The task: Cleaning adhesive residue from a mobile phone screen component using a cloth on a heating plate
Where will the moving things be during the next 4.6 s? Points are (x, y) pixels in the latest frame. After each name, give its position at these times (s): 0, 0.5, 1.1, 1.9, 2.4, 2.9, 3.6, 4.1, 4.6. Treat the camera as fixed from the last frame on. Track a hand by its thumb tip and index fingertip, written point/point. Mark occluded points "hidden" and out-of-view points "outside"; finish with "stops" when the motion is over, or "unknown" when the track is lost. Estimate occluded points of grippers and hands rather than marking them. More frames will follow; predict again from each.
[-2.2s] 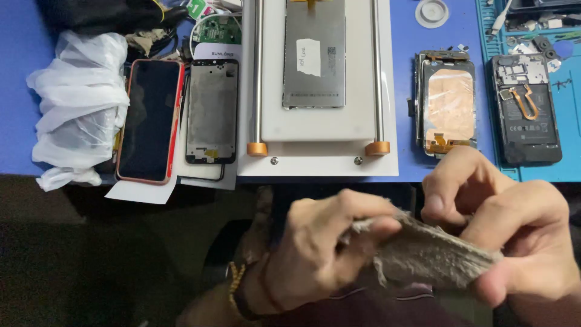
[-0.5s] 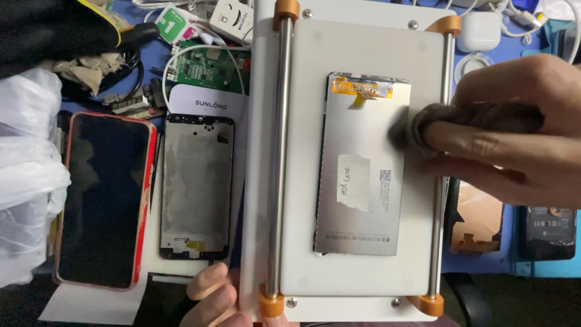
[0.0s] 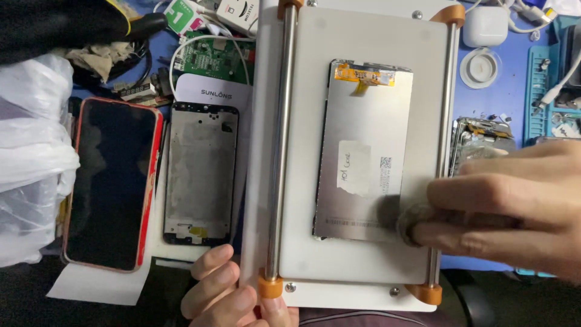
grey cleaning cloth: (427, 218) (435, 235) (448, 119) (425, 180) (445, 106) (450, 104) (451, 98) (434, 124) (423, 221)
left hand: (266, 296)/(247, 301) (272, 302)/(271, 323) (274, 298)/(271, 320) (274, 300)/(274, 318) (274, 299)/(266, 320) (273, 299)/(265, 320) (272, 298)/(264, 323) (273, 297)/(264, 305) (272, 298)/(269, 312)
right hand: (441, 235)/(427, 222) (435, 250)/(413, 251) (438, 136)/(433, 131) (413, 203)/(416, 164) (439, 120)/(427, 132) (442, 127)/(428, 123) (448, 115)/(428, 120) (412, 148)/(441, 110) (420, 247)/(398, 247)

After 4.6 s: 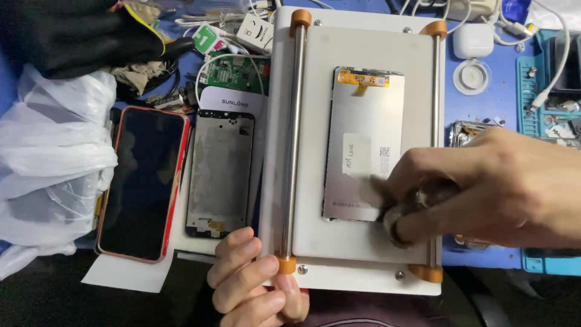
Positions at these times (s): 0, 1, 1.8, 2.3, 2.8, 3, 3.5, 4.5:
grey cleaning cloth: (416, 204) (434, 95) (421, 129) (402, 195) (396, 213) (410, 140) (421, 118) (425, 70)
left hand: (281, 280)/(278, 291) (278, 279)/(275, 298) (278, 281)/(280, 298) (274, 283)/(271, 299) stops
right hand: (414, 229)/(394, 229) (426, 117)/(416, 117) (458, 147)/(410, 134) (422, 203)/(389, 209) (402, 235)/(399, 213) (434, 128)/(387, 157) (450, 112)/(399, 125) (442, 72)/(406, 80)

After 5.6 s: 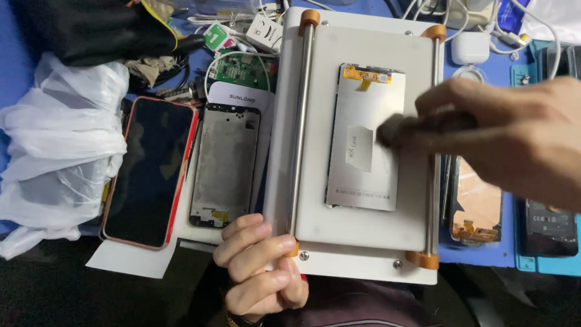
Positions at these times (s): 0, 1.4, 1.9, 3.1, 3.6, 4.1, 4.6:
grey cleaning cloth: (418, 127) (426, 84) (413, 102) (421, 112) (413, 130) (392, 174) (391, 195)
right hand: (450, 119)/(414, 138) (452, 87)/(419, 91) (452, 93)/(394, 109) (454, 131)/(407, 127) (455, 153)/(397, 150) (407, 181)/(389, 192) (409, 207)/(386, 206)

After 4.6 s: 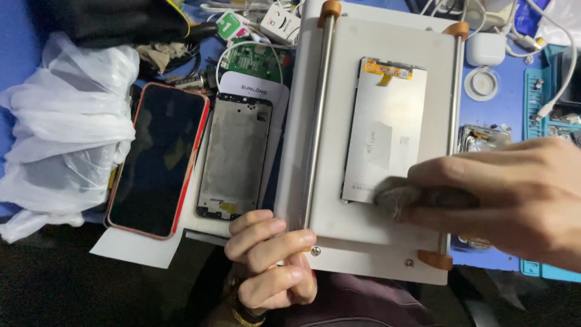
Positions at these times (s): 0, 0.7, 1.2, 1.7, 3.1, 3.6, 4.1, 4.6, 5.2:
grey cleaning cloth: (409, 197) (378, 180) (418, 208) (376, 197) (380, 206) (382, 206) (466, 216) (512, 185) (395, 194)
right hand: (427, 210)/(403, 208) (404, 191)/(362, 184) (427, 217)/(419, 213) (398, 211)/(362, 206) (408, 218)/(359, 207) (420, 225)/(361, 205) (480, 238)/(449, 222) (441, 212)/(457, 197) (421, 215)/(382, 194)

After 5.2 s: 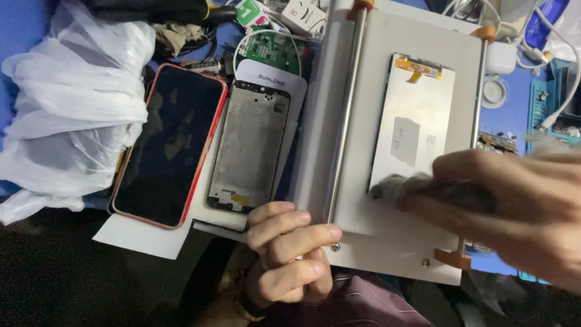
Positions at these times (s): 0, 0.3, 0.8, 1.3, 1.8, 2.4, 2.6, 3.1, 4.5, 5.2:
grey cleaning cloth: (418, 189) (412, 135) (402, 172) (417, 102) (412, 184) (421, 209) (467, 191) (394, 176) (435, 199) (458, 103)
left hand: (309, 251)/(312, 270) (305, 251)/(311, 272) (305, 257)/(317, 271) (303, 246)/(317, 270) (305, 259)/(312, 273) (310, 252)/(308, 269) (314, 251)/(312, 272) (313, 253)/(314, 268) (324, 255)/(318, 272) (319, 257)/(316, 273)
right hand: (443, 211)/(406, 189) (426, 149)/(392, 143) (423, 197)/(382, 177) (436, 120)/(399, 95) (426, 153)/(396, 137) (448, 241)/(403, 212) (488, 204)/(458, 203) (445, 217)/(373, 171) (465, 229)/(423, 199) (491, 125)/(440, 100)

